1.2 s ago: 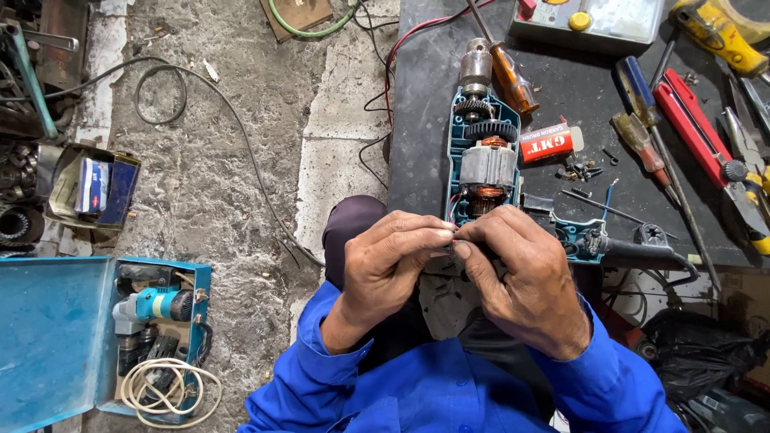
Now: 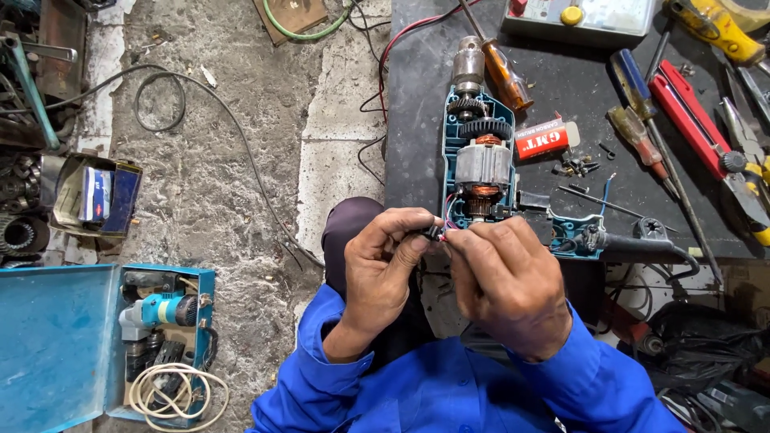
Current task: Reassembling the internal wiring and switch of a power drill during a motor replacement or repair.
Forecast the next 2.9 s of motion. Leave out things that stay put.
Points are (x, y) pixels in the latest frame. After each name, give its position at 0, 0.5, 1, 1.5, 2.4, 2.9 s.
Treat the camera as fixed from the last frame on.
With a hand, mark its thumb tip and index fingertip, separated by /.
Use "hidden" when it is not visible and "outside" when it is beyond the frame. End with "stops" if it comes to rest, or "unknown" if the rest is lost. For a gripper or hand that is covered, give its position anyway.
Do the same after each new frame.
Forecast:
left hand: (420, 235)/(427, 219) (422, 240)/(428, 226) (428, 243)/(430, 230) (418, 229)/(419, 207) (439, 250)/(430, 221) (446, 254)/(429, 228)
right hand: (455, 237)/(447, 235) (453, 238)/(451, 235) (453, 235)/(450, 232) (463, 233)/(459, 232) (460, 234)/(459, 246) (464, 241)/(463, 243)

